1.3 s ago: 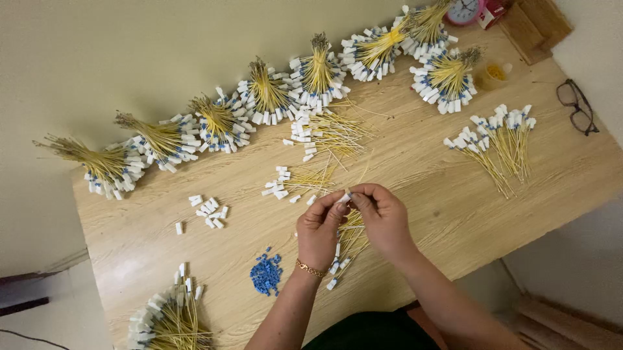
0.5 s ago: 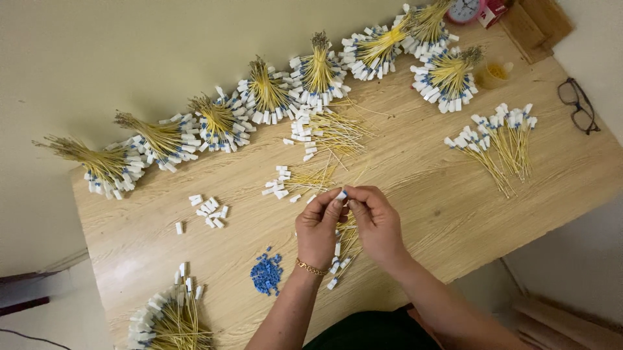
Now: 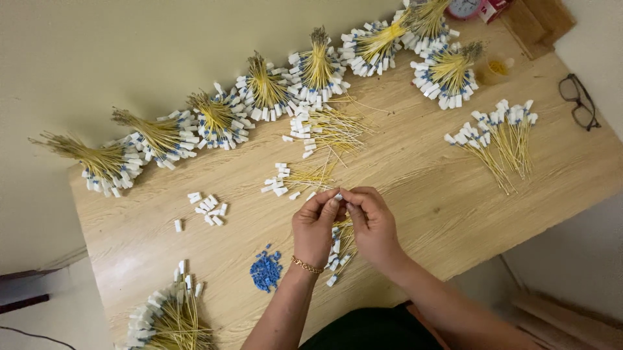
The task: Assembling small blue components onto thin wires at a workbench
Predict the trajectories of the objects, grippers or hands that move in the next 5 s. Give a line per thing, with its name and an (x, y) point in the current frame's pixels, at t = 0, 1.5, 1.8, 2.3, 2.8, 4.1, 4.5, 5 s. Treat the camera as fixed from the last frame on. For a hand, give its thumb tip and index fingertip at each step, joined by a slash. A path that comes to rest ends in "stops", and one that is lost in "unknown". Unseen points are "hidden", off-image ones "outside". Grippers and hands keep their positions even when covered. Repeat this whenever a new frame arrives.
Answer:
small bunch of yellow wires with connectors: (342, 246) (377, 230) (445, 168) (465, 156) stops
pile of small blue components: (266, 270) (266, 270) (266, 270) (266, 270) (250, 282) (388, 203) (396, 206) (396, 206)
yellow wire with white connector: (311, 195) (311, 195) (311, 195) (314, 196) (266, 218) (282, 222) stops
left hand: (334, 201)/(337, 191) (316, 237)/(312, 224) (310, 231)/(311, 221) (317, 203)/(310, 196) (269, 222)/(264, 215) (237, 315)/(217, 307) (238, 316)/(236, 310) (320, 257)/(320, 251)
right hand: (349, 203)/(341, 191) (387, 228)/(378, 220) (457, 188)/(454, 170) (370, 209)/(371, 195) (250, 324)/(243, 287) (368, 228)/(367, 224) (367, 265)/(361, 254) (383, 235)/(378, 227)

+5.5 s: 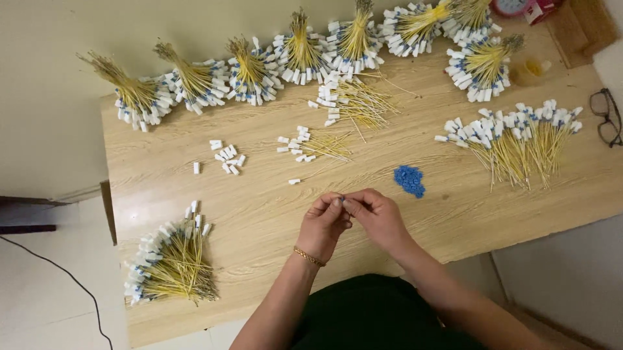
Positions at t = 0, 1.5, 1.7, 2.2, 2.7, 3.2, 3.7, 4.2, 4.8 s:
yellow wire with white connector: (295, 181) (320, 202) (330, 205) (333, 202) (341, 204) (337, 200) (336, 198) (331, 212) (319, 215)
small blue component: (343, 198) (347, 204) (349, 203) (356, 198) (344, 199) (341, 199) (338, 196) (331, 205) (324, 213)
left hand: (339, 202)/(341, 199) (316, 207)/(316, 201) (326, 210)/(326, 202) (332, 207)/(330, 198) (342, 213)/(339, 201) (332, 207)/(333, 198) (332, 203)/(333, 197) (329, 213)/(326, 211) (301, 156)/(298, 149)
right hand: (346, 201)/(342, 199) (350, 208)/(346, 197) (351, 207)/(348, 199) (358, 200)/(354, 195) (344, 199)/(345, 196) (345, 202)/(341, 194) (343, 201)/(336, 192) (345, 219)/(343, 210) (435, 200)/(442, 192)

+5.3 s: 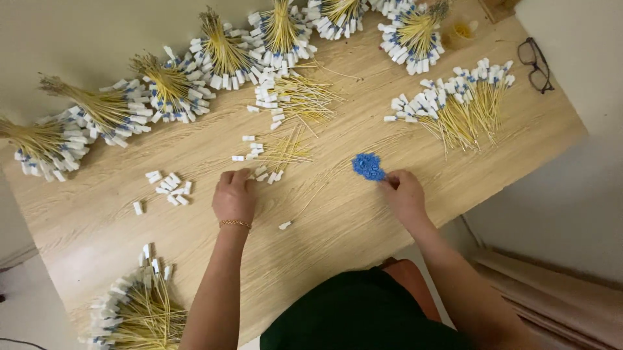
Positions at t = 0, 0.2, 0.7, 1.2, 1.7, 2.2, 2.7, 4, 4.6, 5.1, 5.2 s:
yellow wire with white connector: (249, 177) (249, 177) (241, 188) (216, 196) (289, 197) (297, 199) (295, 200) (287, 227) stops
yellow wire with white connector: hidden hidden hidden hidden hidden hidden hidden (239, 170) (248, 186) (272, 184) (281, 187)
small blue component: hidden hidden (386, 180) (384, 174) (298, 197) (299, 198) (299, 199) (292, 223) (292, 223) (292, 223) hidden
small blue component: hidden hidden hidden hidden hidden hidden hidden hidden hidden (330, 177) (317, 184)
left hand: (250, 181)/(248, 173) (251, 185)/(246, 179) (242, 191)/(237, 185) (221, 196)/(215, 190) (277, 201)/(286, 191) (293, 206)/(299, 194) (288, 206)/(293, 194) (240, 175)/(234, 171) (251, 190)/(244, 186) (270, 194)/(267, 184) (279, 193)/(276, 182)
right hand: (380, 184)/(387, 179) (378, 182)/(384, 179) (389, 184)/(391, 177) (386, 180)/(390, 177) (300, 199)/(297, 195) (304, 199)/(299, 194) (303, 205)/(294, 193) (397, 181)/(400, 175) (388, 169)/(389, 168) (331, 185)/(332, 171) (321, 190)/(316, 182)

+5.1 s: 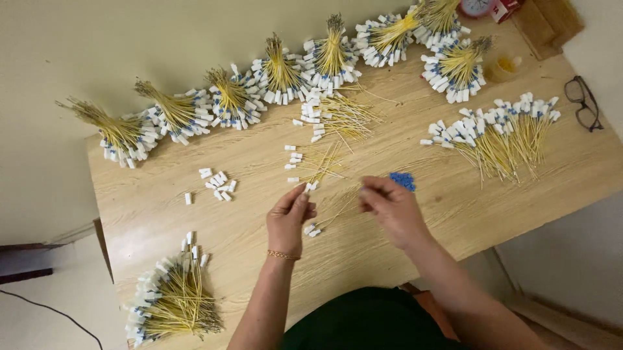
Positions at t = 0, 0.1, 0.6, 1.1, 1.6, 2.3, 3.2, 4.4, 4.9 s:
yellow wire with white connector: (308, 189) (315, 193) (330, 200) (290, 210) (291, 212) (327, 205) (341, 210) (314, 217) hidden
small blue component: (362, 188) (350, 192) (346, 197) (359, 197) (360, 197) (357, 198) (345, 205) hidden hidden
left hand: (305, 197)/(304, 188) (313, 198)/(311, 187) (323, 201)/(327, 192) (281, 210)/(289, 203) (287, 216)/(291, 206) (324, 211)/(327, 203) (340, 218)/(339, 207) (317, 209)/(314, 205) (304, 189)/(301, 179)
right hand: (363, 194)/(365, 182) (353, 198)/(349, 189) (353, 199)/(346, 192) (387, 200)/(385, 194) (359, 200)/(361, 196) (359, 199)/(355, 191) (347, 205)/(345, 204) (398, 210)/(397, 200) (416, 199)/(421, 194)

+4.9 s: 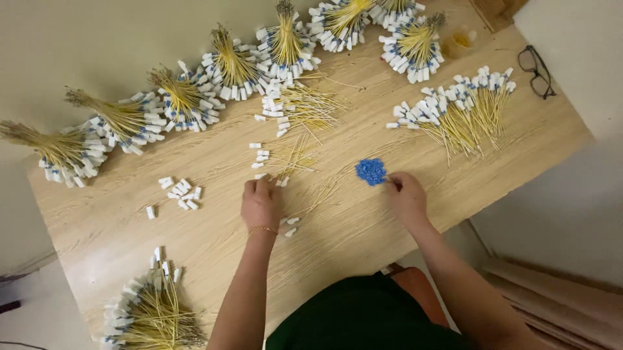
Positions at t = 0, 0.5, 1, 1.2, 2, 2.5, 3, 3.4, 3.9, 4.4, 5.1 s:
yellow wire with white connector: (261, 176) (265, 181) (258, 185) (267, 189) (305, 199) (304, 197) (303, 193) (305, 195) (303, 202) (294, 224) (294, 224)
small blue component: hidden hidden hidden (381, 179) (308, 193) (306, 195) (305, 190) (309, 194) (306, 201) hidden hidden
left hand: (273, 189)/(269, 178) (269, 185)/(261, 178) (265, 189)/(259, 182) (267, 191)/(269, 186) (308, 205)/(309, 192) (304, 204)/(307, 193) (300, 198)/(304, 187) (301, 200)/(308, 191) (302, 207)/(308, 200) (283, 204)/(275, 195) (274, 198)/(266, 198)
right hand: (387, 185)/(390, 179) (384, 185)/(388, 181) (384, 184)/(389, 183) (382, 179)/(385, 178) (313, 191)/(310, 188) (311, 198)/(308, 191) (308, 194)/(304, 186) (312, 198)/(305, 192) (315, 214)/(304, 200) (376, 193)/(378, 188) (369, 189)/(374, 189)

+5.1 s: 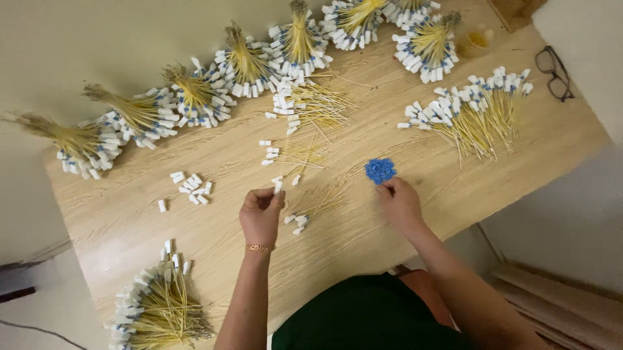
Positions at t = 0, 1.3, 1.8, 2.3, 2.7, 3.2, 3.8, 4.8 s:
yellow wire with white connector: (278, 187) (321, 194) (323, 196) stops
left hand: (284, 193)/(275, 194) (314, 203)/(314, 189) (322, 204)/(320, 191) stops
right hand: (378, 188)/(384, 187) (332, 195)/(330, 185) (330, 193)/(327, 184) (330, 191)/(328, 183) (329, 197)/(327, 188) (329, 201)/(323, 191) (332, 197)/(334, 188) (327, 202)/(325, 193)

